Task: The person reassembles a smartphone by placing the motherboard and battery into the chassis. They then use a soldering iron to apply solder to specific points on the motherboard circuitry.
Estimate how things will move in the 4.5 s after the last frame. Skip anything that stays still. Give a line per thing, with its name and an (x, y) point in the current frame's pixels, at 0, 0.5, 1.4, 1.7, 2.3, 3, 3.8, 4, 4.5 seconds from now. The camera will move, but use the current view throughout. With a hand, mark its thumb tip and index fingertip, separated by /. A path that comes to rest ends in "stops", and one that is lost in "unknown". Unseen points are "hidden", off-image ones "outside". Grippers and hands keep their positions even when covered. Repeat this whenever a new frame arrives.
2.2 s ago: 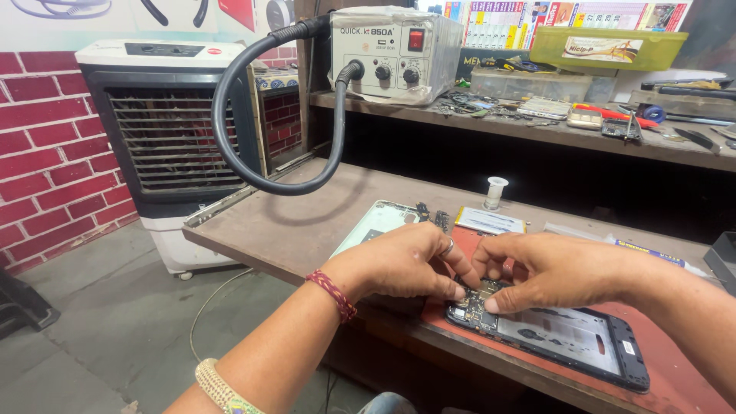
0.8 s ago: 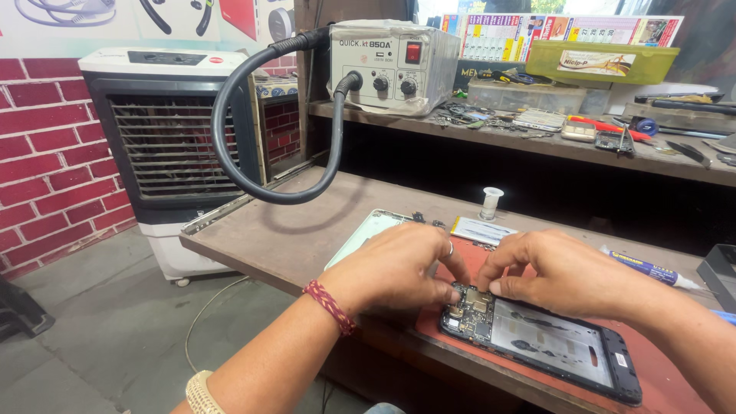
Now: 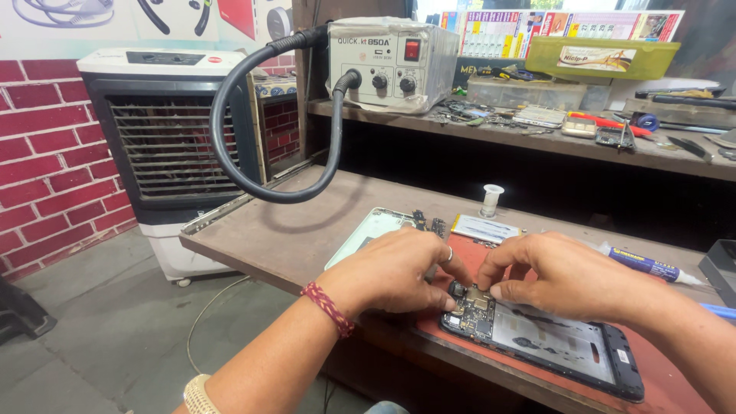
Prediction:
white phone battery with yellow edges: (485, 230) (485, 230) (485, 230) (485, 230) (485, 230) (510, 236) (494, 227) stops
phone motherboard: (471, 312) (471, 309) (490, 317) (490, 319) (481, 315) stops
left hand: (447, 312)/(465, 284) (443, 305)/(466, 268) (475, 322)/(482, 286) (471, 326)/(479, 289) (458, 248)/(471, 241) (495, 231)/(505, 223) (476, 226)/(481, 221) (478, 225)/(481, 220) (463, 229)/(483, 186)
right hand: (494, 299)/(483, 287) (509, 302)/(484, 283) (494, 310)/(493, 288) (497, 317)/(492, 291) (523, 273)/(515, 267) (525, 250)/(518, 231) (503, 253)/(493, 220) (506, 254)/(492, 220) (511, 253)/(517, 212)

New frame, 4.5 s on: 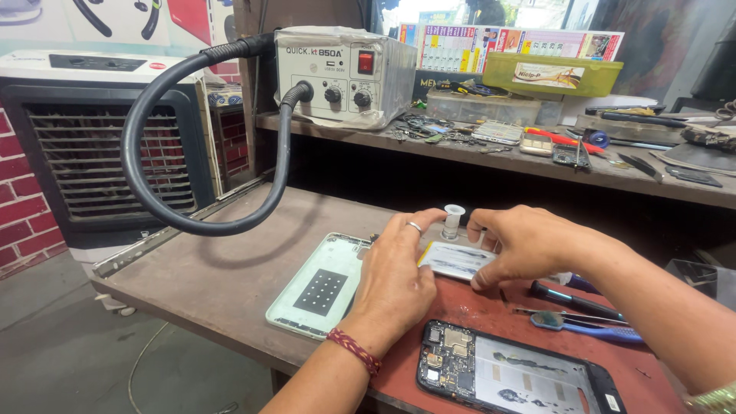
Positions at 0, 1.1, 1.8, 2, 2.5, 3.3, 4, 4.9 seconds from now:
white phone battery with yellow edges: (457, 262) (503, 274) (514, 277) (516, 294) (493, 299) (498, 294) (507, 338) (535, 383)
left hand: (421, 266)/(442, 218) (456, 239)/(462, 251) (463, 250)/(479, 258) (481, 277)/(494, 272) (485, 291)/(490, 254) (455, 249)/(443, 245) (447, 248)/(435, 239) (478, 324)/(484, 306)
right hand: (474, 290)/(479, 241) (537, 240)/(519, 278) (536, 267)/(531, 274) (533, 274)/(527, 280) (503, 271)/(489, 266) (500, 265)/(491, 253) (505, 379)/(476, 307) outside/(494, 338)

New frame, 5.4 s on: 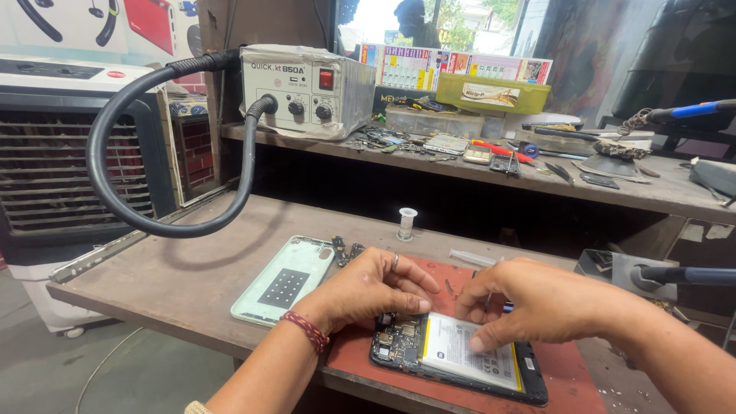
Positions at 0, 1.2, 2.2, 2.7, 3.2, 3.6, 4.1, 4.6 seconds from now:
left hand: (427, 307)/(434, 292) (412, 313)/(427, 286) (381, 358)/(405, 313) (392, 362)/(406, 315) (392, 360)/(406, 313) (411, 348)/(425, 313) (430, 374)/(436, 321) (431, 385)/(447, 324)
right hand: (470, 359)/(458, 326) (453, 356)/(435, 317) (453, 360)/(420, 308) (459, 361)/(422, 307) (458, 357)/(423, 300) (468, 360)/(433, 302) (494, 350)/(460, 301) (492, 347)/(459, 299)

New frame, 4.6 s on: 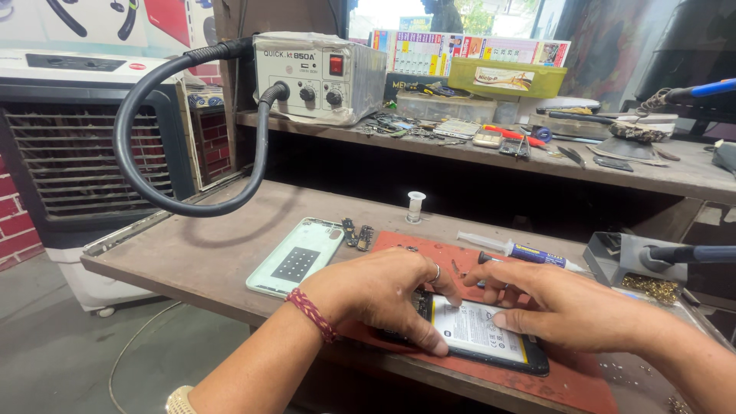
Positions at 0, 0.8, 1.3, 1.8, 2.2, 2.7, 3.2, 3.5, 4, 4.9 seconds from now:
left hand: (435, 357)/(452, 301) (431, 299)/(446, 272) (423, 292)/(434, 279) (433, 292)/(441, 277) (430, 290)/(438, 276) (424, 291)/(436, 276) (432, 296)/(437, 280) (428, 292)/(436, 275) (428, 292)/(438, 277) (416, 269)/(424, 254)
right hand: (497, 324)/(465, 278) (489, 321)/(463, 284) (492, 314)/(456, 292) (491, 317)/(436, 288) (487, 320)/(434, 292) (489, 315)/(431, 289) (489, 322)/(434, 297) (493, 313)/(434, 294) (496, 312)/(438, 294) (489, 300)/(453, 279)

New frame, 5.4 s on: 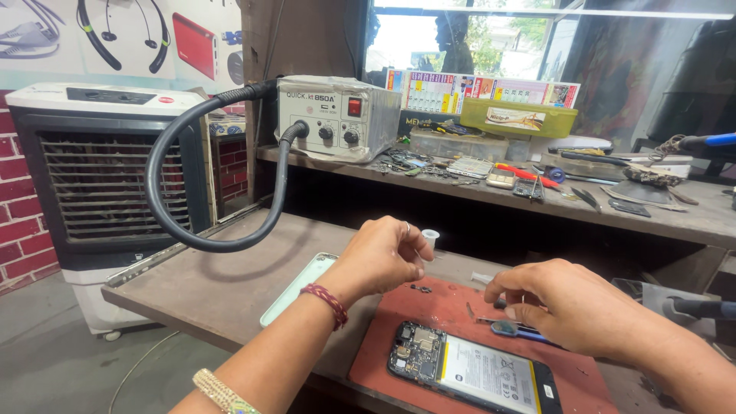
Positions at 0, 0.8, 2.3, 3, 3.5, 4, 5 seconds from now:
dark grey-blue soldering iron: (710, 309) (710, 309) outside outside outside outside outside
left hand: (415, 271)/(424, 261) (410, 288)/(429, 292) (605, 345)/(606, 327) (611, 346)/(611, 326) (628, 354)/(626, 338) (619, 354)/(615, 335) (586, 320)/(576, 315)
right hand: (504, 316)/(491, 298) (480, 318)/(472, 306) outside outside outside (719, 341)/(722, 326) (719, 344)/(725, 330)

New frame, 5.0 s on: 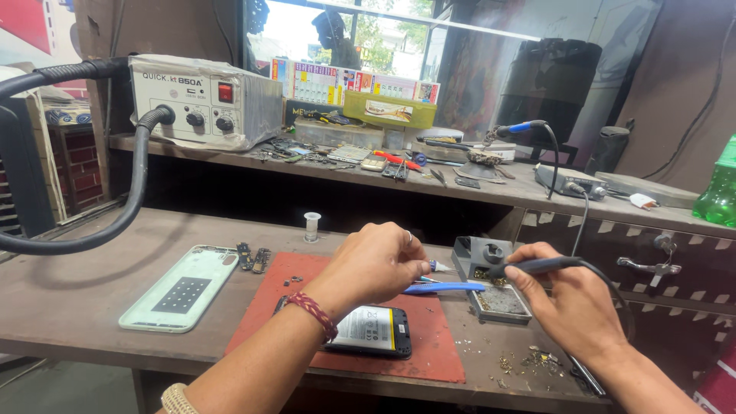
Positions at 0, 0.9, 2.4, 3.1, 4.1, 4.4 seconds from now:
dark grey-blue soldering iron: (534, 266) (455, 196) (416, 208) (411, 215) stops
left hand: (424, 268)/(420, 266) (322, 225)/(327, 222) (318, 221)/(316, 215) (319, 241)/(322, 230) stops
right hand: (508, 272)/(515, 262) (439, 187)/(442, 190) (400, 203)/(403, 211) (392, 212)/(398, 219) stops

